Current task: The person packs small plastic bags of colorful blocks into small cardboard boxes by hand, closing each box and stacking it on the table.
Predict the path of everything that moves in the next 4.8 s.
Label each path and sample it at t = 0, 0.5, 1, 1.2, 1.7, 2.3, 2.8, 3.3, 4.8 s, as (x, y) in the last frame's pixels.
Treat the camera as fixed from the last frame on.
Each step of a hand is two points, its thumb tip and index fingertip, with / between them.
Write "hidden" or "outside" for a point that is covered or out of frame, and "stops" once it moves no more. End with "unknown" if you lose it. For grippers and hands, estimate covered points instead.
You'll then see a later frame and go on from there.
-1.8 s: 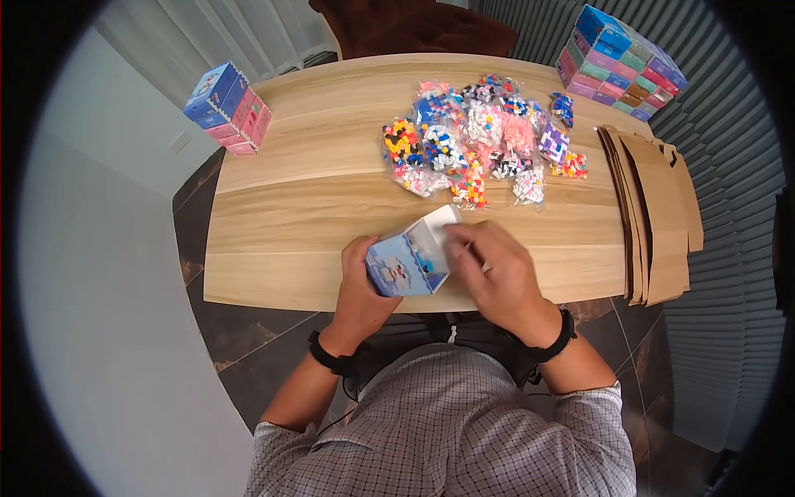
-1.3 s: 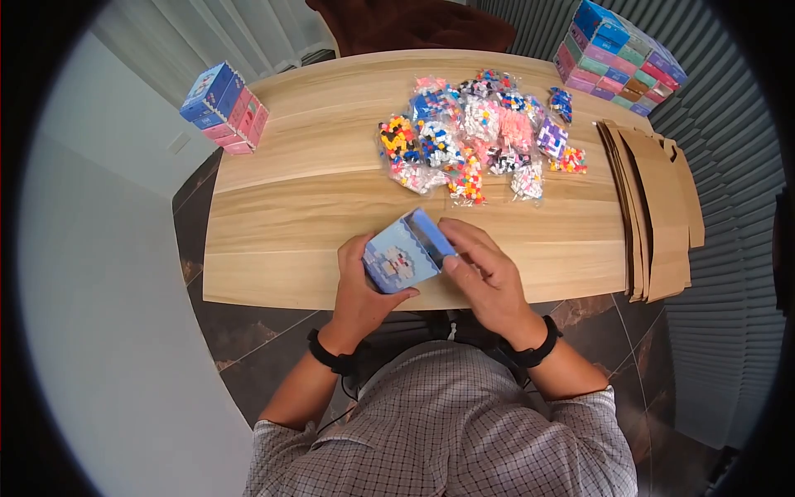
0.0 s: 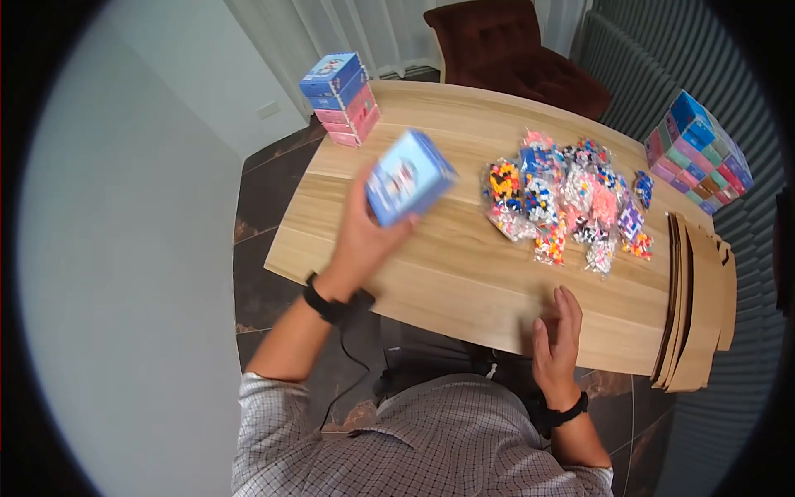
pale blue and lavender box: (409, 178) (321, 56) (327, 60) (325, 59) (321, 59) (332, 45) (336, 33) (339, 33) (344, 32)
stack of pink and blue boxes: (342, 101) (342, 101) (342, 101) (342, 101) (344, 102) (353, 85) (355, 71) stops
left hand: (417, 218)/(378, 163) (332, 63)/(284, 55) (339, 76)/(293, 62) (341, 76)/(288, 60) (353, 141)/(322, 129) (366, 118)/(359, 118) (367, 101)/(361, 103) (370, 99)/(359, 99) (417, 285)/(421, 259)
right hand: (541, 325)/(558, 292) (527, 327)/(530, 311) (527, 326)/(526, 313) (526, 327)/(526, 313) (525, 327)/(524, 313) (526, 328)/(524, 311) (526, 331)/(520, 315) (525, 330)/(520, 313) (614, 280)/(616, 261)

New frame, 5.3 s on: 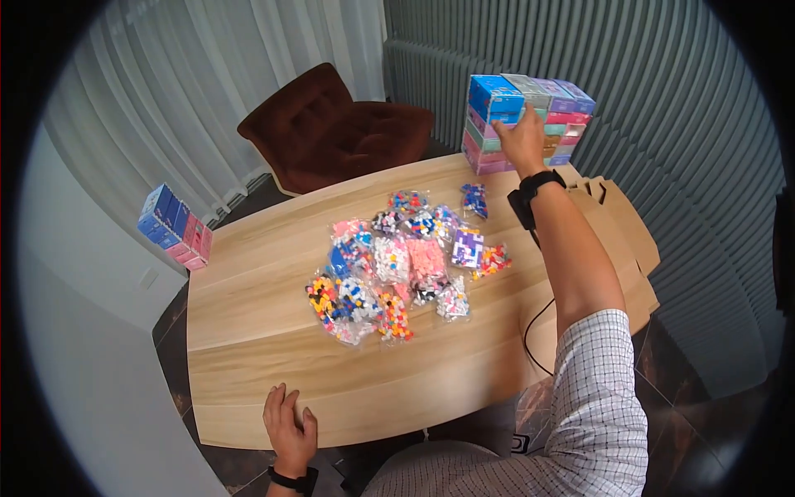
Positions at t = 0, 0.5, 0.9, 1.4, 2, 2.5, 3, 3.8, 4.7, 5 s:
bright blue patterned box: (496, 93) (492, 92) (380, 213) (352, 406) (331, 396) (321, 401) (325, 408) (324, 406) (326, 389) (328, 387)
left hand: (305, 414)/(295, 395) (304, 414)/(294, 395) (314, 415)/(291, 390) (358, 437)/(326, 387) (344, 427)/(305, 382) (342, 420)/(296, 381) (345, 423)/(299, 385) (347, 424)/(303, 383) (341, 420)/(296, 381) (342, 419)/(297, 381)
right hand: (493, 121)/(525, 100) (485, 105)/(519, 92) (414, 260)/(420, 198) (385, 431)/(355, 395) (372, 416)/(353, 386) (347, 432)/(332, 421) (346, 436)/(346, 428) (346, 429)/(311, 396) (359, 330)/(355, 295) (373, 323)/(353, 302)

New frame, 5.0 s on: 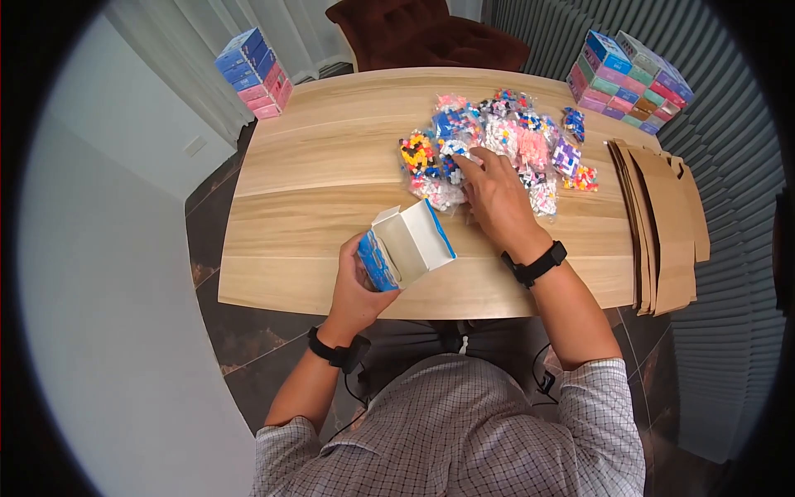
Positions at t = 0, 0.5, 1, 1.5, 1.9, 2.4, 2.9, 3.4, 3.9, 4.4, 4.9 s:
bright blue patterned box: (395, 251) (399, 254) (397, 254) (396, 259) (399, 263) (397, 261) (405, 266) (406, 262) stops
bag of blue, white and yellow blocks: (455, 160) (487, 160) (470, 198) (461, 219) (449, 246) (412, 260) (418, 266) (421, 259) hidden hidden hidden
right hand: (474, 187)/(463, 158) (519, 163)/(508, 167) (508, 191)/(497, 197) (494, 203)/(485, 209) (471, 224)/(473, 221) (455, 258)/(450, 233) (444, 281)/(428, 218) (433, 275)/(446, 208) (433, 267)/(429, 228) (421, 276)/(423, 232) (421, 279)/(424, 233)

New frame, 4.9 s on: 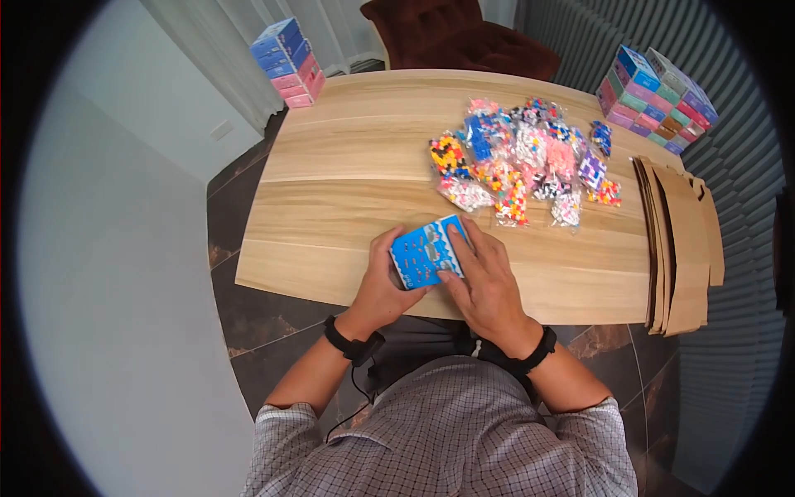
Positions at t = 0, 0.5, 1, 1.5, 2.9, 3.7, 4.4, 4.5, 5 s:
bright blue patterned box: (429, 253) (361, 171) (340, 111) (338, 81) (331, 82) stops
blue box with cartoon figure: (637, 67) (637, 67) (637, 67) (637, 67) (637, 67) (639, 66) (585, 59) (528, 115) (446, 274)
left hand: (428, 286)/(398, 229) (365, 200)/(330, 173) (351, 129)/(314, 121) (348, 92)/(321, 92) (369, 167)/(358, 146) (391, 253)/(387, 238) (383, 266)/(379, 247) (393, 273)/(381, 245) (432, 305)/(429, 246)
right hand: (444, 277)/(452, 232) (498, 273)/(508, 237) (512, 277)/(515, 253) (511, 276)/(512, 258) (568, 237)/(567, 223) (631, 78)/(656, 74) (597, 86)/(619, 74) (551, 157)/(573, 115) (472, 305)/(466, 254)

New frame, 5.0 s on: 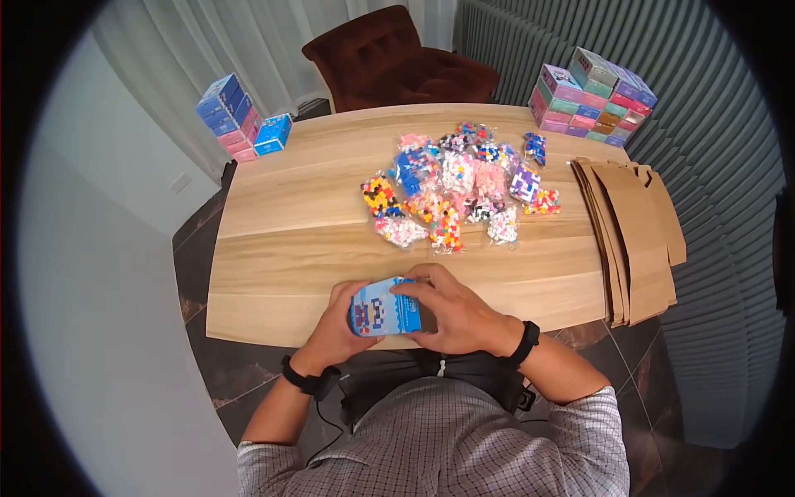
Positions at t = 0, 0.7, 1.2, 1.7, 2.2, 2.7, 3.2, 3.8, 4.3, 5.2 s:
blue box with cartoon figure: (386, 308) (384, 304) (366, 299) (356, 298) (362, 306) (370, 302) (356, 289) (361, 289) (365, 288) (367, 297)
bag of yellow, black and red blocks: (379, 195) (379, 195) (379, 195) (379, 195) (379, 195) (379, 195) (375, 193) (389, 190) (410, 212) (378, 290)
left hand: (381, 338)/(369, 285) (381, 336)/(361, 281) (380, 327)/(348, 276) (378, 320)/(339, 275) (380, 327)/(346, 279) (378, 326)/(346, 280) (373, 318)/(333, 272) unknown
right hand: (412, 334)/(396, 289) (426, 321)/(413, 272) (413, 314)/(391, 294) (406, 341)/(392, 335) (394, 307)/(371, 285) (391, 247)/(389, 223) (380, 226)/(375, 196) (405, 198)/(403, 183) (444, 205)/(436, 204) (390, 286)/(385, 272)

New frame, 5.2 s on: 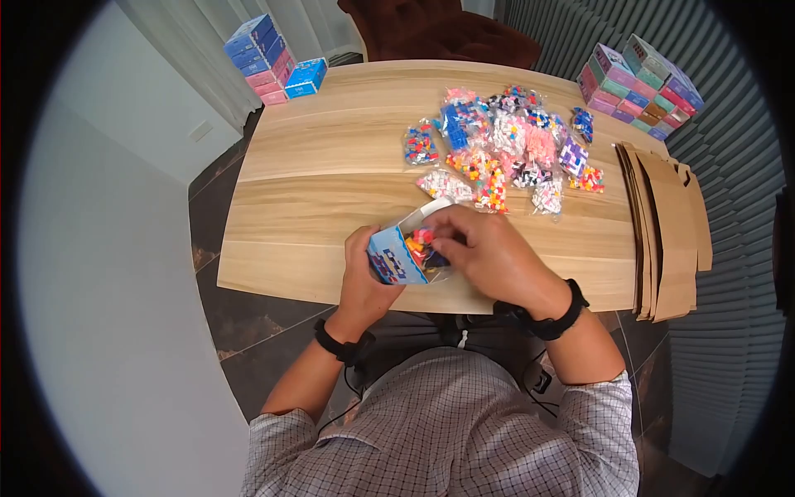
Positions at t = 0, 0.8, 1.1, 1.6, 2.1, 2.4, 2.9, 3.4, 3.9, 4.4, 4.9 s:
blue box with cartoon figure: (400, 253) (397, 249) (400, 247) (406, 249) (402, 250) (403, 251) (404, 250) (404, 249) (416, 242) (395, 220) (306, 102)
left hand: (406, 275)/(375, 228) (404, 273)/(376, 228) (403, 273)/(372, 227) (408, 275)/(377, 228) (406, 275)/(375, 231) (405, 273)/(374, 231) (404, 272)/(374, 231) (407, 275)/(375, 232) (405, 279)/(371, 222) (394, 263)/(355, 215) (315, 115)/(281, 118)
right hand: (437, 242)/(431, 226) (440, 250)/(420, 229) (467, 248)/(453, 210) (444, 264)/(457, 203) (429, 274)/(422, 231) (433, 268)/(427, 229) (440, 262)/(433, 228) (419, 281)/(425, 233) (444, 256)/(453, 217) (479, 254)/(484, 221) (509, 271)/(513, 248)

